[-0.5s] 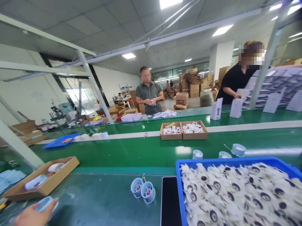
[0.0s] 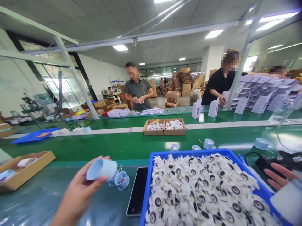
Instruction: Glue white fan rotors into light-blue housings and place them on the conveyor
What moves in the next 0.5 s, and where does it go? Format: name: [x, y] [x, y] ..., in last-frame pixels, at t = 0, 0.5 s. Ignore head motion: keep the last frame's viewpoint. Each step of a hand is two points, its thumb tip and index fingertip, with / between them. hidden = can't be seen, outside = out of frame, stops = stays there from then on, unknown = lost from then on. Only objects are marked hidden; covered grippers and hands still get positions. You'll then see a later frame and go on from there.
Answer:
light-blue fan housing: [102, 170] outside
left hand: [103, 174]/[99, 157] outside/[241, 223]

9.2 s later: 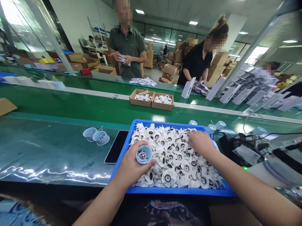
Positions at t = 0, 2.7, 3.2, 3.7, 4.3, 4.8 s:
white glue dispenser with green cap: [278, 169] [253, 165] [264, 163] [287, 158] [256, 148] [267, 153]
light-blue fan housing: [144, 154] [176, 120] stops
light-blue fan housing: [90, 134] hidden [92, 129] [168, 167] [193, 191] [166, 168]
right hand: [191, 139]/[187, 137] [247, 168]/[251, 160] unknown

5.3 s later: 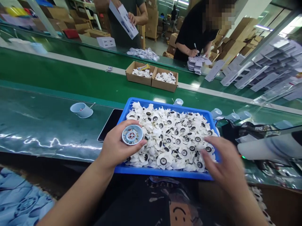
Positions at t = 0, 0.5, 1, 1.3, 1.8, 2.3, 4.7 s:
white glue dispenser with green cap: [278, 147] [278, 147] [278, 147] [278, 147] [278, 147] [278, 147] [276, 166]
light-blue fan housing: [132, 135] [133, 137] [125, 133] [122, 130] [169, 158] [179, 169] [150, 96]
light-blue fan housing: [82, 110] [82, 110] [82, 110] [82, 110] [82, 110] [82, 110] [181, 170]
white fan rotor: hidden hidden [194, 164] [192, 159] [204, 159] [189, 171] hidden
left hand: [145, 140]/[139, 126] [145, 142]/[139, 127] [141, 138]/[132, 123] [140, 135]/[124, 118] [171, 166]/[177, 145] [178, 172]/[192, 159] [181, 185]/[193, 152]

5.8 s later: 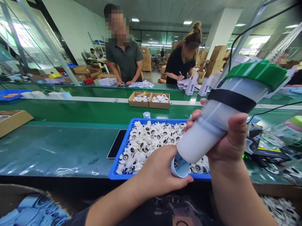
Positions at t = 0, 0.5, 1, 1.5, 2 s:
white glue dispenser with green cap: [222, 113] [228, 121] [233, 128] stops
light-blue fan housing: [180, 166] [133, 141] [131, 140] [127, 140] [142, 143]
white fan rotor: hidden hidden hidden [157, 123] [159, 138]
left hand: [191, 180]/[186, 157] [145, 146]/[140, 135] [140, 145]/[135, 135] [139, 143]/[134, 134] [150, 153]/[147, 135]

